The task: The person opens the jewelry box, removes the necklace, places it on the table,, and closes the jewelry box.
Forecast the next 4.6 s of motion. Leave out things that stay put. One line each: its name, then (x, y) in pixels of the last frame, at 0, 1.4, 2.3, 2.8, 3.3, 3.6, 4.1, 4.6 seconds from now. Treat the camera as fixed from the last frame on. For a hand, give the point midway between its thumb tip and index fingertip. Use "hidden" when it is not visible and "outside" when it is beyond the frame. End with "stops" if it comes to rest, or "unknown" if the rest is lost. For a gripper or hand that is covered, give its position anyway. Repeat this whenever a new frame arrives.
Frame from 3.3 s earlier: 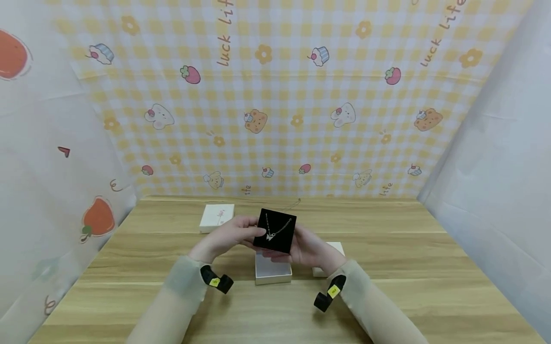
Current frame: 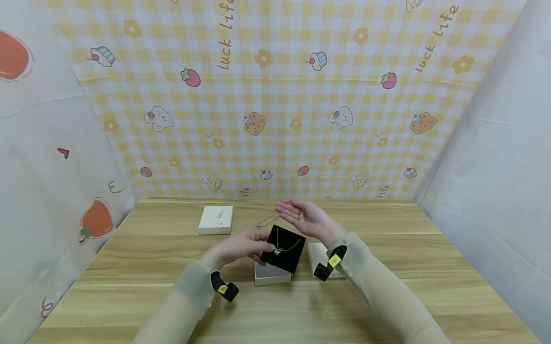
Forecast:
silver necklace with butterfly pendant: (282, 247) (284, 248) (283, 249) (284, 248) (287, 246) (290, 241) (295, 228) (299, 218)
right hand: (282, 200) (291, 195) (290, 197) (288, 195) (294, 192) (295, 190) (299, 181) (300, 173)

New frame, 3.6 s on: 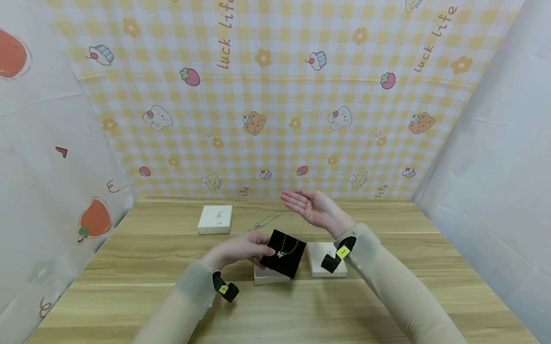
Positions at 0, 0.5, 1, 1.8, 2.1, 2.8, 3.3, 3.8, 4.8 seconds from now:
black foam insert pad: (284, 253) (283, 252) (282, 251) (273, 246) (267, 237) stops
silver necklace with butterfly pendant: (289, 241) (295, 228) (298, 217) (301, 211) (300, 215) (295, 227) (296, 229) (296, 228) (300, 230)
left hand: (274, 253) (273, 252) (272, 252) (264, 247) (257, 239) stops
right hand: (294, 190) (298, 180) (300, 172) (307, 173) (306, 181) (299, 197) (299, 198) (301, 196) (303, 200)

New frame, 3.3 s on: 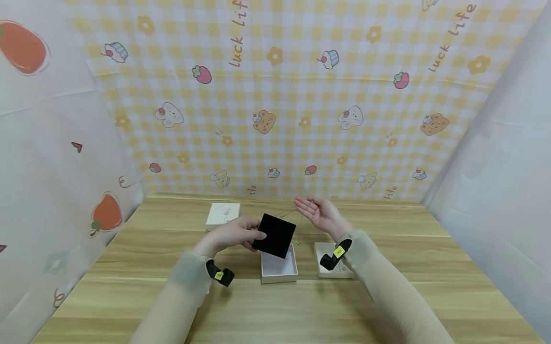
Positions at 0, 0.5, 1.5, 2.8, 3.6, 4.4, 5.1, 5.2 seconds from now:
right hand: (307, 197) (310, 196) (312, 199) (320, 202) (327, 201) unknown

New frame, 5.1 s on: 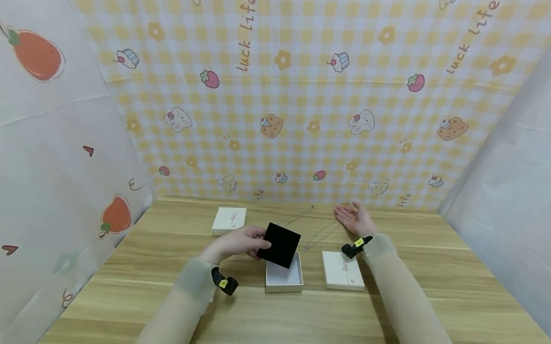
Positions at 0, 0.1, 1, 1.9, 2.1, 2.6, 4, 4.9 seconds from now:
black foam insert pad: (279, 246) (279, 246) (280, 246) (279, 246) (279, 247) (278, 243) (283, 228) (285, 231)
silver necklace with butterfly pendant: (323, 233) (323, 233) (326, 232) (330, 231) (330, 231) (331, 230) (346, 226) (346, 226)
left hand: (269, 246) (269, 246) (270, 248) (269, 247) (269, 247) (269, 245) (274, 233) (265, 226)
right hand: (347, 205) (348, 205) (357, 205) (369, 203) unknown

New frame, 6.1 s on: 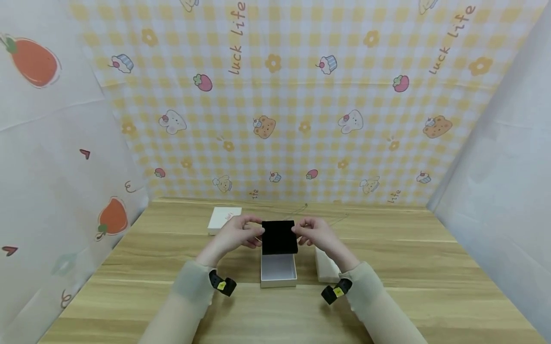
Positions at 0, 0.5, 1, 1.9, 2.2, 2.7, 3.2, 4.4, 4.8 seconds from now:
black foam insert pad: (279, 237) (279, 243) (279, 245) (282, 245) (282, 245) (282, 245) (281, 251) (280, 256) (279, 258)
left hand: (260, 228) (261, 233) (261, 236) (258, 248) (260, 267) stops
right hand: (291, 232) (291, 238) (290, 241) (290, 234) (291, 234) (291, 234) (289, 238) (286, 244) (286, 246)

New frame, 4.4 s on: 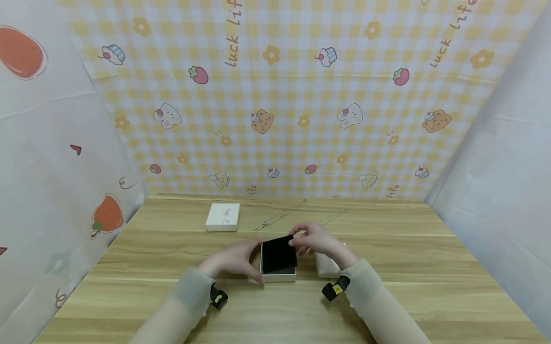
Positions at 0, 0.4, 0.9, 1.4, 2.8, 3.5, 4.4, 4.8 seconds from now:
right hand: (286, 241) (285, 242) (284, 244) (285, 245) (274, 253) (272, 258) (273, 260) (280, 259)

